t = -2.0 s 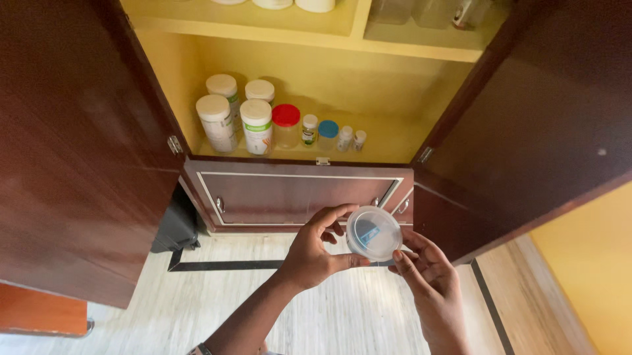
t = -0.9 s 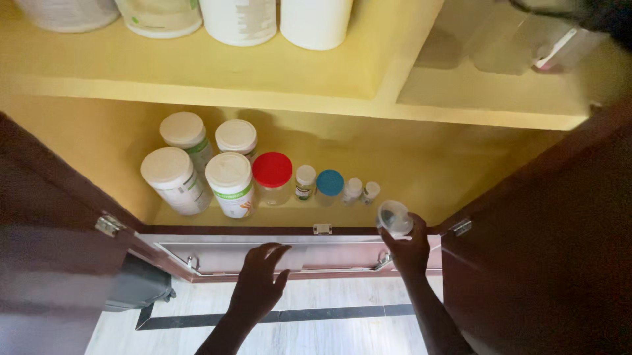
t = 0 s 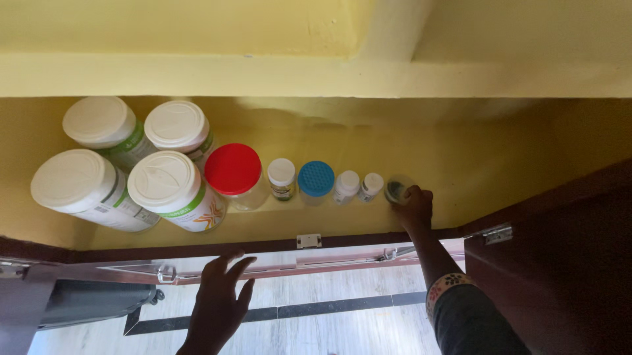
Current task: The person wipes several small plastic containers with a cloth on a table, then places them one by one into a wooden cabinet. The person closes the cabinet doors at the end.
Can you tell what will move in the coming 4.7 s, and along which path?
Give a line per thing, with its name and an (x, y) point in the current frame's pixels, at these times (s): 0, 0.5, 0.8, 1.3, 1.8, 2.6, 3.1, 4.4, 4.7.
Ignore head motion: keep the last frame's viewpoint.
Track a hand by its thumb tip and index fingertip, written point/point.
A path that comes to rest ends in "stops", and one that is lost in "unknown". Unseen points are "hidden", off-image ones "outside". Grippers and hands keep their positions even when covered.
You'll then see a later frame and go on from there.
small clear round plastic container: (399, 189) (403, 191) (406, 193) (411, 195) stops
left hand: (252, 284)/(250, 256) (259, 280)/(259, 240) (272, 281)/(274, 240) (305, 223)/(315, 202) (280, 217)/(296, 187) (240, 335)/(250, 286) outside unknown
right hand: (392, 205)/(407, 196) (385, 198)/(388, 184) (366, 198)/(374, 174) (335, 209)/(343, 178) (324, 204)/(332, 173) (314, 263)/(314, 243) outside unknown

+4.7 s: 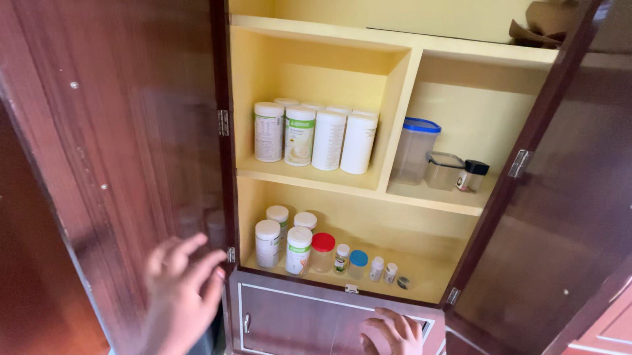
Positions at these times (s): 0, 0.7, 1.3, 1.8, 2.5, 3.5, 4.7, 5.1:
brown wooden cabinet door: (128, 168) (110, 135) (190, 136) (212, 116) (277, 101) (278, 115) (288, 132) (288, 132)
left hand: (219, 273)/(219, 259) (79, 193)/(51, 187) (224, 220)/(191, 172) (299, 166)/(281, 108) (358, 145)/(355, 112) (356, 136)/(354, 110) (338, 167)/(352, 141) (339, 172)/(357, 146)
right hand: (365, 337)/(369, 319) (342, 329)/(348, 322) (299, 318)/(312, 292) (284, 257)/(311, 233) (345, 207)/(348, 205) (335, 235)/(344, 221) (404, 216)/(410, 203) (516, 197)/(562, 175)

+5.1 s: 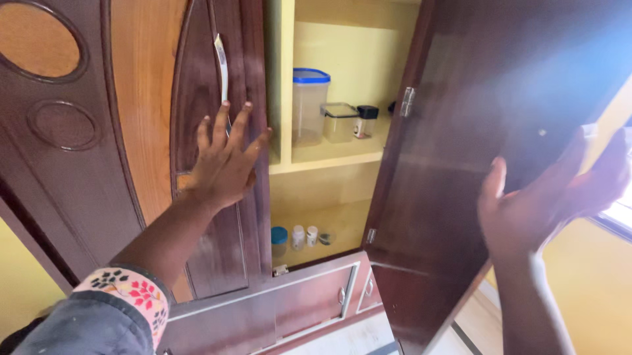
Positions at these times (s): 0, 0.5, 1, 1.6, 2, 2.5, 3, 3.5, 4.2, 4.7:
brown wooden cabinet door: (479, 158) (475, 155) (427, 136) (313, 111) (275, 75) (216, 67) (188, 140) stops
left hand: (250, 176)/(268, 131) (245, 172)/(261, 129) (241, 175)/(248, 136) (164, 200)/(141, 133) (141, 146)/(78, 79) (108, 131)/(62, 73) (108, 144)/(62, 78) (129, 177)/(63, 118) (141, 193)/(88, 135) (150, 197)/(100, 140)
right hand: (499, 173)/(572, 143) (509, 167)/(554, 144) (405, 157)/(450, 124) (236, 177)/(284, 131) (189, 174)/(218, 131) (179, 174)/(194, 122) (173, 160)/(184, 108) (176, 149)/(191, 97) (196, 175)/(199, 130) (236, 163)/(237, 148)

